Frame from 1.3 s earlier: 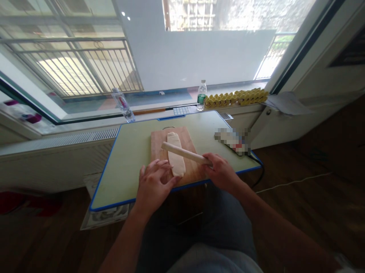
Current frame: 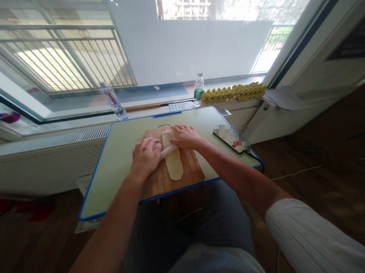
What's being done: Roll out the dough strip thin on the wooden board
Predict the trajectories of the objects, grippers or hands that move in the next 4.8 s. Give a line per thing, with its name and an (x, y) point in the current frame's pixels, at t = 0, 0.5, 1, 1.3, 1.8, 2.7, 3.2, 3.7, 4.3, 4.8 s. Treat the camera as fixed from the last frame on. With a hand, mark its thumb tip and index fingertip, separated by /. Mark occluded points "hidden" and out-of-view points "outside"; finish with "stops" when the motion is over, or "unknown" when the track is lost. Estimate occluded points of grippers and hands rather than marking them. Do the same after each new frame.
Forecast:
wooden rolling pin: (168, 151) (171, 151) (172, 150) (176, 157) (175, 151) (175, 155) (179, 163) (179, 161) (178, 159) (175, 160)
left hand: (159, 144)/(160, 141) (164, 146)/(161, 140) (168, 146)/(164, 140) (177, 156)/(170, 146) (168, 140)/(164, 133) (166, 145)/(162, 138) (172, 160)/(168, 148) (172, 159)/(168, 147) (173, 155)/(168, 145) (172, 159)/(166, 149)
right hand: (171, 139)/(171, 128) (171, 137)/(176, 128) (175, 138)/(177, 128) (182, 144)/(181, 135) (180, 138)/(180, 129) (183, 145)/(183, 139) (187, 156)/(190, 145) (185, 156)/(189, 146) (182, 150)/(189, 140) (176, 148)/(184, 138)

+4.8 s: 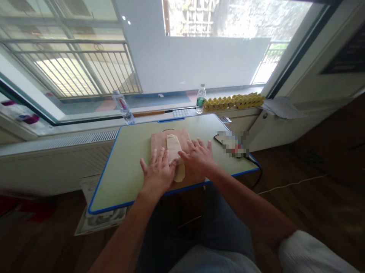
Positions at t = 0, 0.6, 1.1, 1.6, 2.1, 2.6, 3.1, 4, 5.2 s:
wooden rolling pin: (177, 162) (174, 159) (179, 166) (179, 164) (176, 163) (185, 170) (180, 157) (181, 163) (178, 157)
left hand: (175, 160)/(169, 152) (166, 144)/(162, 141) (172, 159)/(169, 149) (172, 158)/(167, 147) (172, 158)/(168, 149) (184, 173)/(177, 159) (179, 143)/(177, 135) (173, 148)/(174, 139) (171, 140)/(165, 134)
right hand: (179, 151)/(186, 142) (177, 142)/(183, 134) (184, 152)/(189, 144) (183, 152)/(189, 143) (179, 150)/(184, 143) (189, 162)/(194, 151) (184, 157)/(187, 150) (182, 172)/(185, 157) (181, 143)/(188, 137)

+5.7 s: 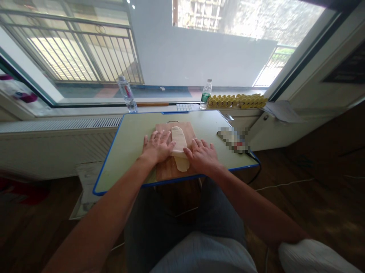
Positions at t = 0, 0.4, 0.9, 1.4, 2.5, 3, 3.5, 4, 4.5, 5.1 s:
wooden rolling pin: (179, 155) (180, 153) (179, 153) (173, 155) (181, 152) (179, 148) (180, 150) (182, 152) (182, 153) (187, 161)
left hand: (174, 141)/(168, 132) (176, 138)/(172, 129) (175, 140)/(175, 132) (169, 143)/(172, 134) (169, 148)/(169, 144) (167, 133)/(163, 134) (171, 138)/(167, 131) (175, 143)/(170, 136) (175, 144)/(172, 137) (183, 161)/(177, 150)
right hand: (185, 148)/(191, 140) (186, 147)/(190, 140) (180, 158)/(188, 147) (166, 177)/(177, 155) (193, 151)/(188, 148) (189, 137)/(185, 131) (188, 141)/(185, 135) (186, 144)/(186, 139) (186, 142)/(188, 132) (193, 154)/(194, 144)

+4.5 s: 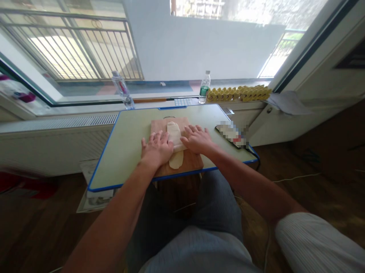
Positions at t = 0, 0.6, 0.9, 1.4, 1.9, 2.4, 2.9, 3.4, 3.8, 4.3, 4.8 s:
wooden rolling pin: (178, 149) (182, 157) (177, 151) (181, 159) (180, 159) (181, 154) (173, 150) (175, 156) (177, 159) (177, 162) (179, 165)
left hand: (170, 140)/(167, 133) (177, 158)/(172, 146) (171, 143)/(167, 135) (178, 161)/(171, 147) (172, 168)/(174, 154) (178, 160)/(173, 148) (168, 130)/(164, 129) (167, 141)/(162, 132) (165, 150)/(163, 141) (165, 155)/(163, 148) (166, 160)/(164, 151)
right hand: (182, 138)/(184, 127) (187, 150)/(190, 140) (184, 139)/(184, 131) (190, 153)/(191, 142) (188, 161)/(189, 156) (188, 156)/(189, 152) (183, 141)/(185, 142) (184, 150)/(186, 142) (185, 160)/(187, 148) (186, 167)/(188, 153) (187, 173)/(189, 158)

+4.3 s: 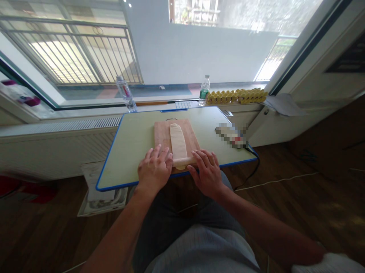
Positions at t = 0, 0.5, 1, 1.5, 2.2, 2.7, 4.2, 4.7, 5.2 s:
wooden rolling pin: (181, 162) (183, 164) (183, 167) (182, 158) (178, 152) (182, 157) (178, 150) stops
left hand: (170, 155)/(167, 148) (171, 160)/(168, 151) (172, 166)/(168, 154) (171, 150)/(167, 143) (170, 140)/(166, 134) (171, 150)/(168, 141) (170, 142)/(167, 137) (172, 148)/(167, 140) (171, 140)/(167, 135)
right hand: (190, 165)/(191, 153) (191, 172)/(192, 157) (194, 178)/(194, 161) (187, 162)/(192, 147) (184, 146)/(188, 141) (188, 158)/(193, 145) (182, 141)/(186, 134) (184, 146)/(187, 138) (183, 139)/(185, 138)

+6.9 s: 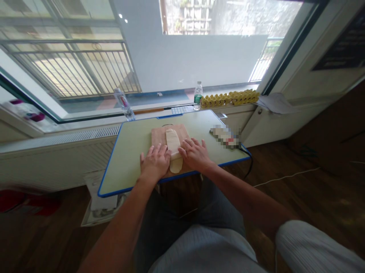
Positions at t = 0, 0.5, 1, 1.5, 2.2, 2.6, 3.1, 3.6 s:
wooden rolling pin: (175, 154) (179, 161) (177, 157) (180, 164) (181, 164) (177, 156) (178, 163) (178, 156)
left hand: (169, 151)/(166, 146) (175, 166)/(167, 154) (172, 156)/(167, 149) (176, 173)/(171, 158) (177, 173)/(172, 159) (171, 151)/(169, 146) (170, 158)/(169, 149) (172, 145)/(171, 137)
right hand: (179, 148)/(181, 143) (187, 163)/(187, 150) (182, 152)/(183, 143) (189, 169)/(189, 155) (186, 171)/(189, 154) (181, 154)/(183, 145) (183, 174)/(183, 159) (180, 161)/(183, 150)

